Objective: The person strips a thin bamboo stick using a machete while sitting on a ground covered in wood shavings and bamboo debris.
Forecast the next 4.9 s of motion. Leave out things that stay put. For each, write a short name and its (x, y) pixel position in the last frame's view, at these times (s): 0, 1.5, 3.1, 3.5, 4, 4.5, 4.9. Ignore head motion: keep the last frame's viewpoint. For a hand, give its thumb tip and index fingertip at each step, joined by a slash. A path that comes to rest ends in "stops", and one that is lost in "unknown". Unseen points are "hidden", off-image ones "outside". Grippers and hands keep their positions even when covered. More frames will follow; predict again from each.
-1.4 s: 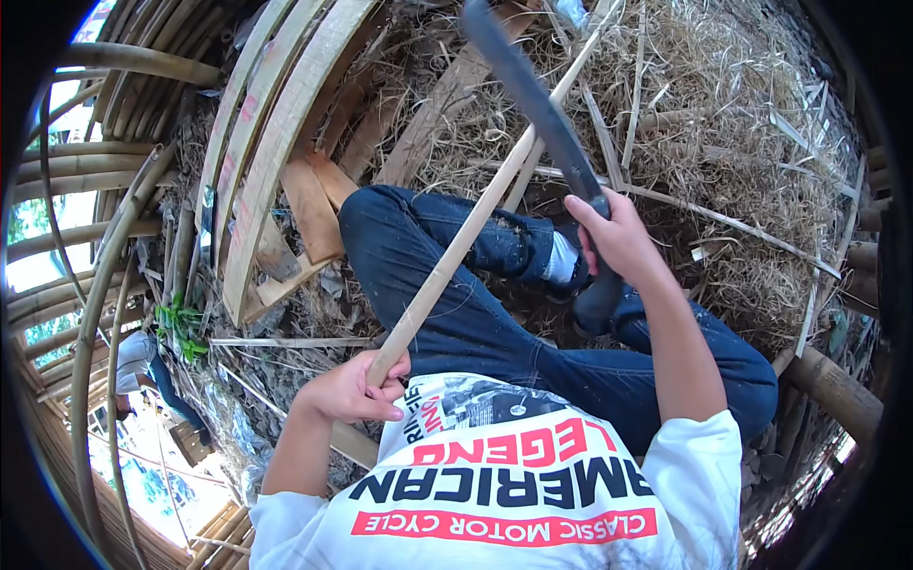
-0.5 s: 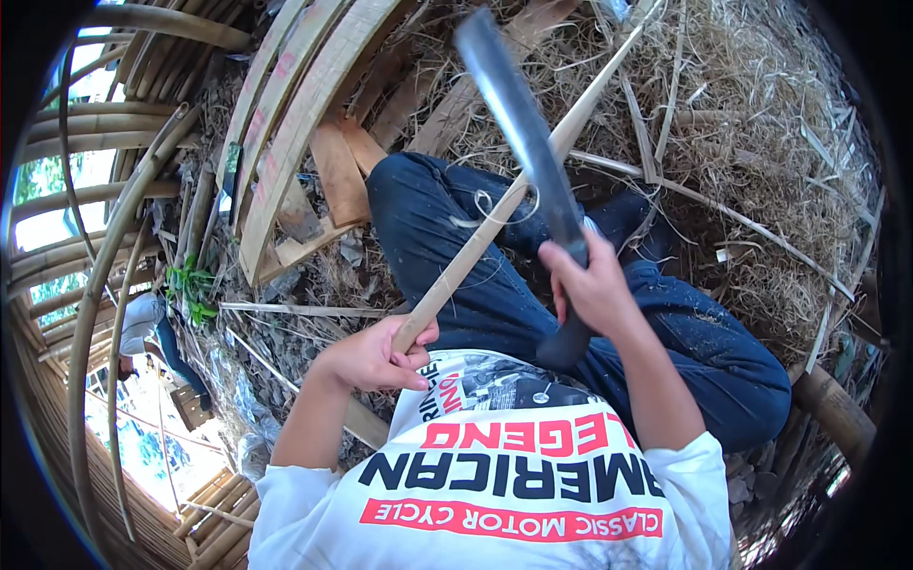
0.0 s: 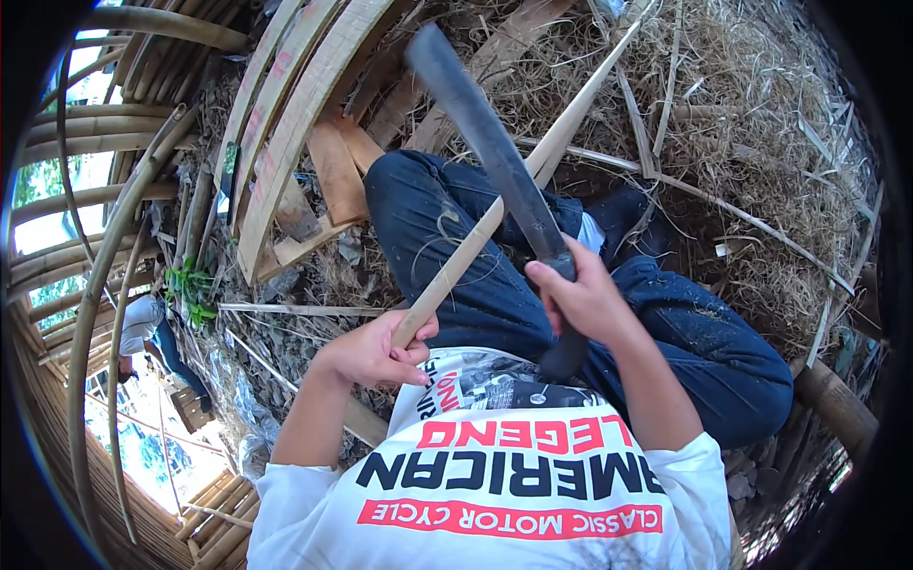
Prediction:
machete with a black handle: (521, 192) (649, 121) (647, 124) (637, 157) (624, 218) (618, 257) (614, 272)
long thin bamboo strip: (525, 174) (585, 144) (609, 124) (605, 137) (602, 158) (606, 170) (604, 149)
left hand: (424, 382)/(415, 338) (449, 380)/(438, 349) (468, 341)/(450, 345) (472, 347)/(454, 348) (487, 360)/(465, 359) (493, 369)/(466, 367) (463, 337)/(451, 354)
right hand: (528, 263)/(534, 260) (633, 156)/(642, 163) (648, 186)/(653, 183) (638, 222)/(642, 218) (619, 286)/(626, 282) (611, 335)/(619, 328) (610, 351)/(619, 342)

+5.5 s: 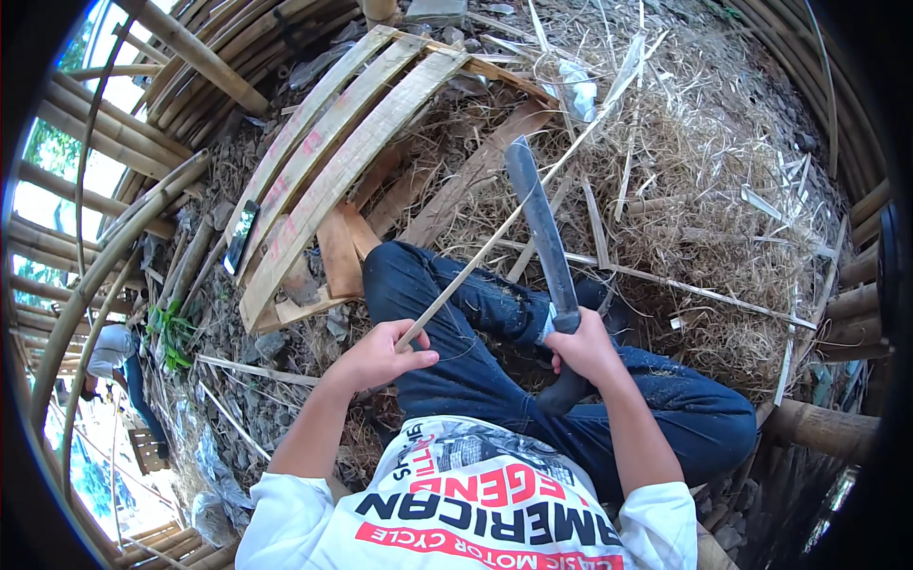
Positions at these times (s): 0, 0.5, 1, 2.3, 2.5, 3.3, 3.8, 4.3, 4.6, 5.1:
machete with a black handle: (556, 268) (564, 295) (566, 266) (559, 275) (559, 273) (569, 206) (468, 263) (479, 287) (487, 291) (549, 220)
long thin bamboo strip: (532, 195) (539, 190) (538, 190) (537, 183) (539, 184) (552, 202) (569, 210) (572, 220) (570, 225) (562, 222)
left hand: (438, 353)/(423, 348) (423, 346)/(404, 334) (428, 344)/(408, 334) (426, 341)/(405, 329) (430, 343)/(407, 330) (456, 373)/(438, 340) (482, 394)/(465, 351) (479, 398)/(458, 352) (478, 400)/(461, 352) (465, 407)/(451, 367)
right hand: (548, 337)/(554, 330) (553, 372)/(559, 359) (551, 337)/(561, 320) (553, 346)/(559, 327) (553, 346)/(560, 326) (562, 327)/(578, 302) (549, 335)/(545, 303) (573, 310)/(565, 288) (581, 304)/(577, 290) (597, 300)/(604, 269)

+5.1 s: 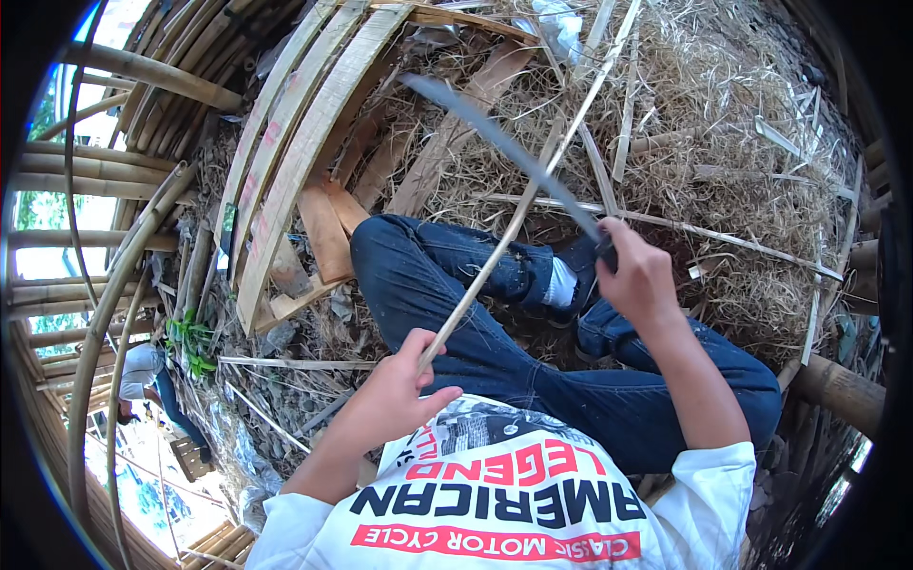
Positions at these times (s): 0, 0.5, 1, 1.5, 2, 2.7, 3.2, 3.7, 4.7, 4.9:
machete with a black handle: (535, 171) (469, 269) (616, 140) (436, 285) (489, 242) (534, 181) (488, 198) (455, 318) (487, 269) (562, 181)
long thin bamboo strip: (548, 172) (563, 181) (562, 194) (553, 180) (549, 189) (526, 203) (528, 198) (533, 211) (528, 214) (543, 212)
left hand: (459, 392)/(441, 349) (472, 392)/(458, 349) (462, 409)/(448, 373) (461, 394)/(445, 362) (455, 395)/(441, 361) (435, 403)/(420, 371) (445, 400)/(428, 371) (457, 398)/(443, 366) (451, 395)/(435, 371) (456, 389)/(442, 367)
right hand: (601, 257)/(604, 222) (565, 287)/(571, 264) (656, 220)/(661, 211) (537, 307)/(540, 285) (578, 274)/(586, 258) (624, 247)/(631, 235) (560, 282)/(563, 266) (554, 328)/(555, 307) (584, 268)/(587, 256) (634, 238)/(641, 227)

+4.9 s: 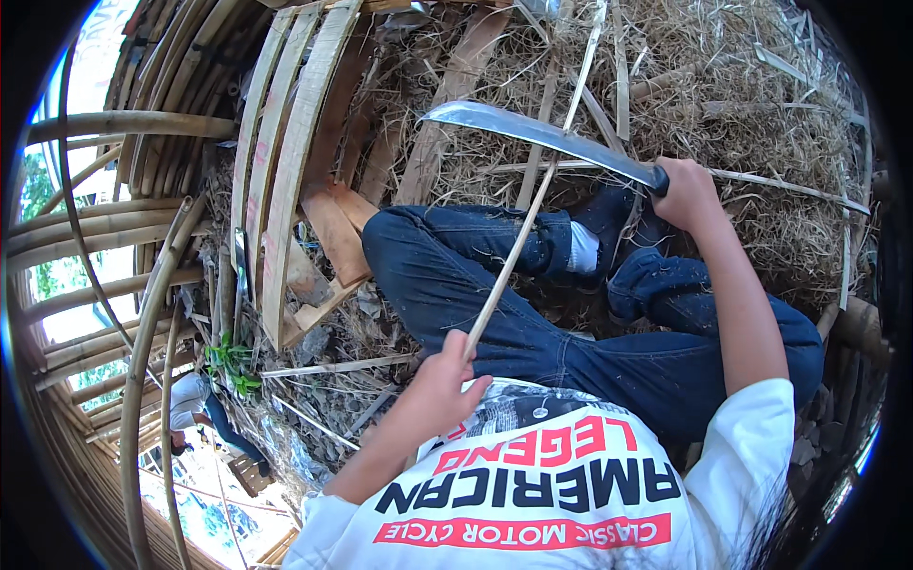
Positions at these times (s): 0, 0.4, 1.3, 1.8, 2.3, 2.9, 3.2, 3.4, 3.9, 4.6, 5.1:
machete with a black handle: (564, 141) (486, 242) (535, 153) (466, 230) (571, 109) (622, 86) (498, 156) (460, 238) (577, 106) (489, 178) (502, 245)
long thin bamboo strip: (548, 178) (531, 175) (529, 158) (527, 143) (554, 133) (573, 130) (532, 117) (536, 116) (538, 96) (528, 96) (546, 81)
left hand: (484, 376)/(467, 356) (478, 377)/(457, 359) (467, 371)/(449, 355) (464, 364)/(446, 349) (484, 369)/(471, 351) (469, 383)/(452, 366) (455, 360)/(435, 347) (444, 368)/(427, 354) (445, 356)/(427, 343) (433, 343)/(417, 344) (432, 346)/(423, 369)
right hand: (651, 191)/(656, 178) (584, 232)/(585, 213) (619, 175)/(622, 162) (553, 235)/(554, 217) (617, 178)/(622, 168) (662, 150)/(668, 142) (574, 199)/(578, 186) (552, 216)/(548, 201) (616, 176)/(621, 171) (566, 247)/(579, 229) (587, 220)/(590, 200)

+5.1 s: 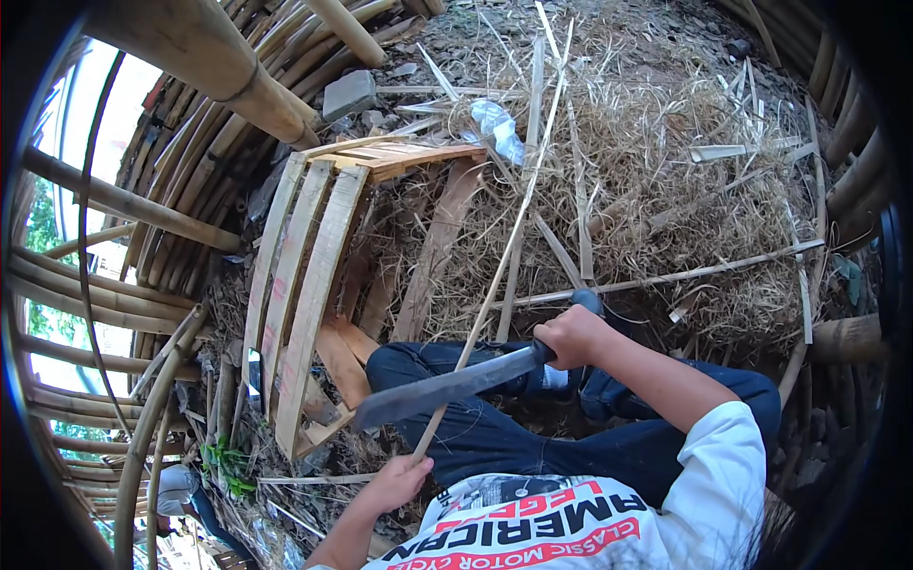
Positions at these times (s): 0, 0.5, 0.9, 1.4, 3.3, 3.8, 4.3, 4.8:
machete with a black handle: (485, 375) (579, 199) (567, 225) (498, 313) (521, 321) (523, 309) (477, 397) (505, 338)
long thin bamboo strip: (514, 235) (511, 228) (521, 237) (518, 270) (504, 307) (513, 286) (512, 283) (514, 272)
left hand: (432, 458)/(424, 476) (428, 453)/(421, 470) (424, 449)/(436, 460) (434, 475)/(448, 479) (478, 475)/(444, 475) (482, 470)/(446, 469) (481, 463)/(451, 470) (471, 463)/(439, 470)
right hand: (554, 347)/(555, 330) (623, 248)/(632, 244) (555, 260)/(561, 271) (521, 401)/(533, 405) (597, 360)/(603, 350) (591, 356)/(596, 342) (558, 403)/(560, 384) (590, 354)/(592, 341)

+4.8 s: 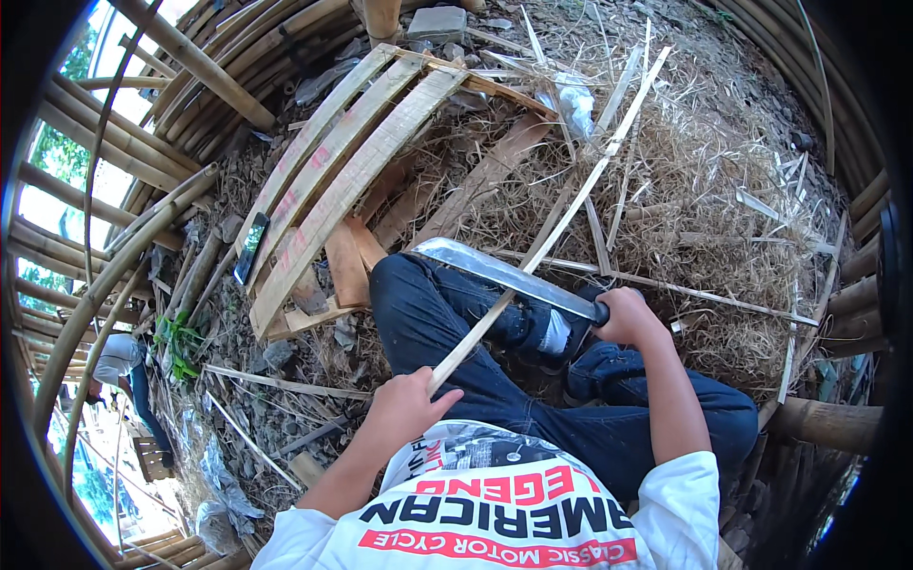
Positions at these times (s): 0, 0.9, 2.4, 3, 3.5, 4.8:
machete with a black handle: (525, 282) (544, 282) (605, 217) (462, 309) (464, 313) (530, 289)
long thin bamboo strip: (568, 215) (547, 229) (556, 223) (560, 226) (560, 230) (551, 225)
left hand: (461, 392)/(423, 392) (424, 392)/(393, 396) (455, 394)/(413, 396) (463, 394)/(424, 394) (465, 395)/(429, 391) (448, 383)/(412, 385)
right hand: (600, 325)/(604, 314) (616, 320)/(619, 308) (620, 293)/(627, 296) (521, 383)/(529, 374) (525, 379)/(528, 369) (593, 342)/(599, 332)

